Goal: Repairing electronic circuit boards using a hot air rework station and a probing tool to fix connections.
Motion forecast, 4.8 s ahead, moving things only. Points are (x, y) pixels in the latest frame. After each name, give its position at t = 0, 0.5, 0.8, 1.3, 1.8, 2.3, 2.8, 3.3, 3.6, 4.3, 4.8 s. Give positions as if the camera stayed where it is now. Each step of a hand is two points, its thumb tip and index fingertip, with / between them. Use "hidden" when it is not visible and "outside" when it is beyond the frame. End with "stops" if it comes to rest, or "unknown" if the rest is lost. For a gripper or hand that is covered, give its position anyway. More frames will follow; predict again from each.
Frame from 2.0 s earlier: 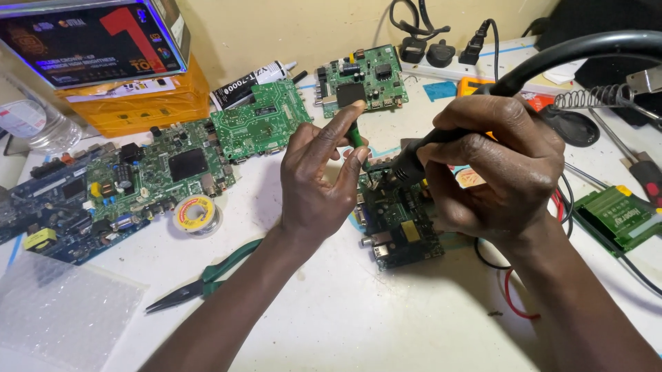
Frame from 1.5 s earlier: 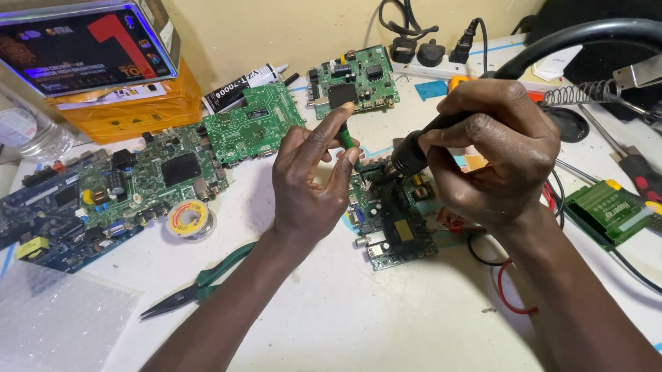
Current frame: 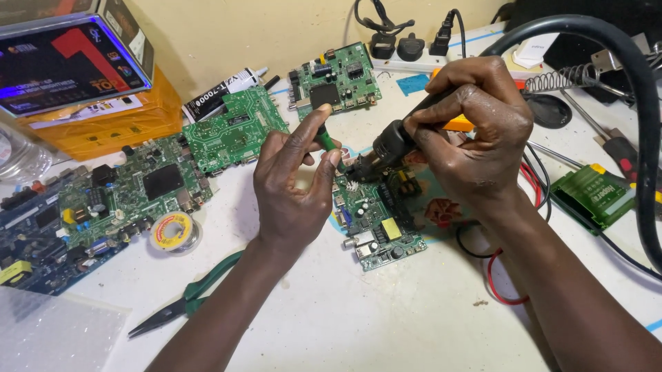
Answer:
black hot air rework gun: (416, 119) (425, 119) (425, 122) (405, 137) (392, 145) (398, 143) (401, 142) (410, 131) (451, 99) (635, 103) (535, 65)
right hand: (419, 117)/(425, 122) (429, 114)/(431, 117) (429, 117)/(429, 121) (404, 126)/(414, 142) (394, 142)/(387, 154) (400, 145)/(393, 153) (405, 137)/(400, 148) (410, 126)/(413, 139) (469, 84)/(460, 84) outside/(626, 53) outside

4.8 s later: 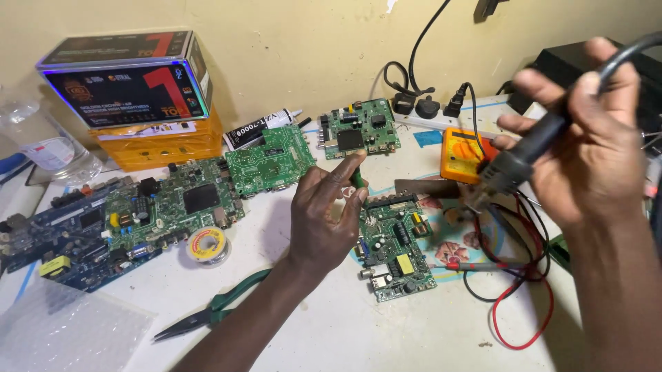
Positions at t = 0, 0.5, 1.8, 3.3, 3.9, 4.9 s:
black hot air rework gun: (538, 139) (441, 136) (425, 145) (415, 148) (419, 148) (444, 164)
right hand: (582, 77)/(589, 53) (465, 57)/(454, 103) (432, 71)/(432, 118) (415, 76)/(421, 126) (415, 76)/(424, 125) (465, 97)/(462, 146)

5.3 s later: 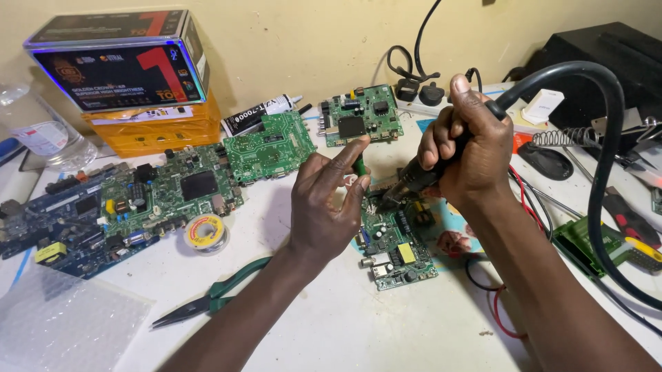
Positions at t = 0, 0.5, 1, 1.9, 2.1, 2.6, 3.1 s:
black hot air rework gun: (443, 153) (445, 154) (439, 158) (422, 168) (423, 168) (430, 166) (436, 164)
right hand: (460, 83)/(461, 134) (456, 84)/(461, 138) (447, 91)/(457, 144) (415, 112)/(434, 159) (414, 113)/(435, 159) (421, 109)/(440, 155) (436, 99)/(452, 147)

